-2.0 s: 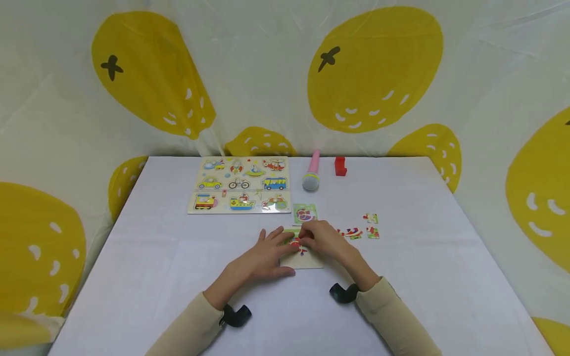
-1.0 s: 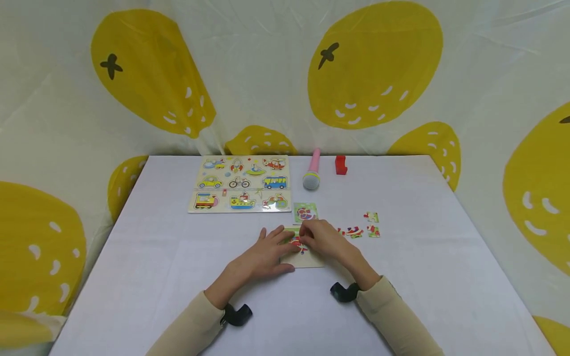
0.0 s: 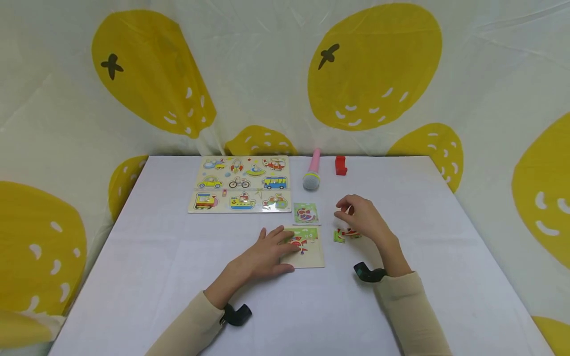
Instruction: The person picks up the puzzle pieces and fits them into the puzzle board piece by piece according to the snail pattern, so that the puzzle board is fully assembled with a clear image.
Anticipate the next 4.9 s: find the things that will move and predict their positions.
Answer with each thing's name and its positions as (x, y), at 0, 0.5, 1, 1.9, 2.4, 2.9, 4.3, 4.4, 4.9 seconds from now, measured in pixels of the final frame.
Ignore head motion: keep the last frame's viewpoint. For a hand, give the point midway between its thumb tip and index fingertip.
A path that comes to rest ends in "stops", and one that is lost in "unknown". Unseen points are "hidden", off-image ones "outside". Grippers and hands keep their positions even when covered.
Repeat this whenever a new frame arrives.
green and red jigsaw side piece: (371, 217) (371, 217) (371, 217) (371, 215) (366, 211) (353, 213) (315, 241) stops
right hand: (342, 212) (363, 208) (375, 212) (378, 217) (375, 211) (362, 213) (324, 239) stops

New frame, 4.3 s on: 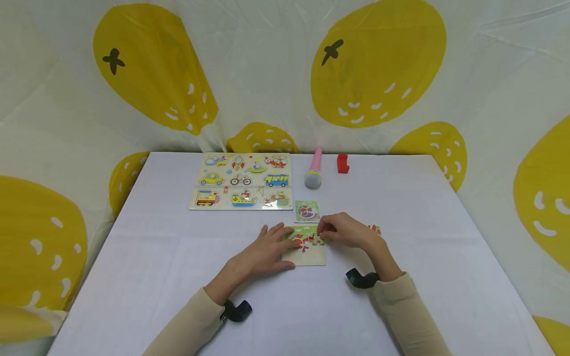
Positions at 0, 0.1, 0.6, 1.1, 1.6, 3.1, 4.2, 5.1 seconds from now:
mostly green jigsaw corner piece: hidden hidden hidden hidden hidden (341, 233) (334, 231) (305, 243)
right hand: (326, 237) (324, 239) (322, 240) (318, 244) (319, 242) (345, 233) (343, 229) (312, 240)

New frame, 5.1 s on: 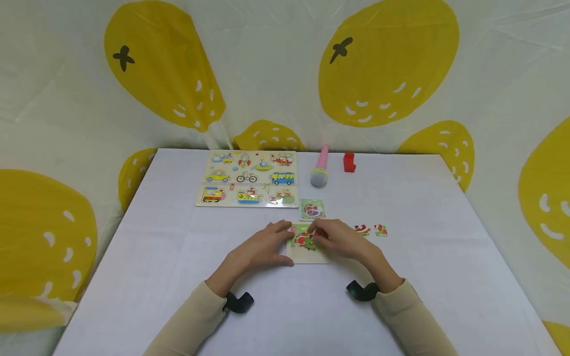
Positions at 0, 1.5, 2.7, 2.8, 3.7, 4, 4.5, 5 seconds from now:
mostly green jigsaw corner piece: (311, 241) (298, 251) stops
red and white striped jigsaw piece: (362, 230) (362, 230) (362, 230) (362, 230) (361, 228) (361, 228) (351, 226) (334, 231)
right hand: (318, 238) (306, 248) (349, 226) (354, 226) (366, 231) (367, 230) (360, 227) (342, 232)

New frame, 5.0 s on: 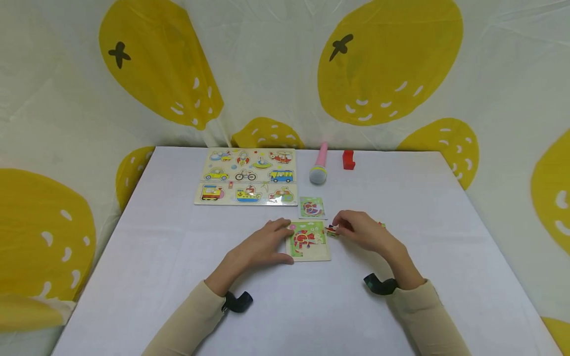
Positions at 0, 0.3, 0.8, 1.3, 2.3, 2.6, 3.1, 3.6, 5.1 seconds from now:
red and white striped jigsaw piece: (333, 230) (322, 237) (313, 247) (309, 248) stops
right hand: (341, 231) (330, 236) (321, 244) (317, 246) (312, 251) (312, 250) (329, 237) (356, 225) (384, 227)

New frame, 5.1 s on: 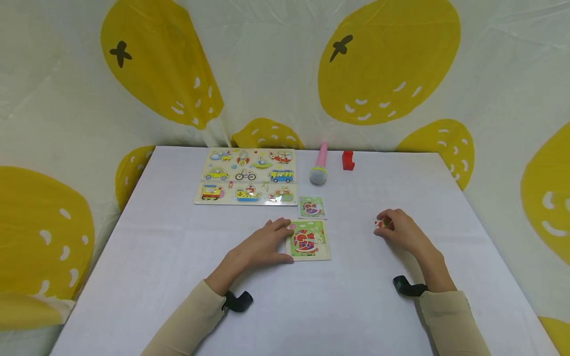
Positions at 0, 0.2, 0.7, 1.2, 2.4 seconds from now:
red and green jigsaw corner piece: (379, 225) (380, 225) (373, 226) (354, 229) (321, 248)
right hand: (384, 227) (385, 227) (381, 221) (362, 225) (327, 245)

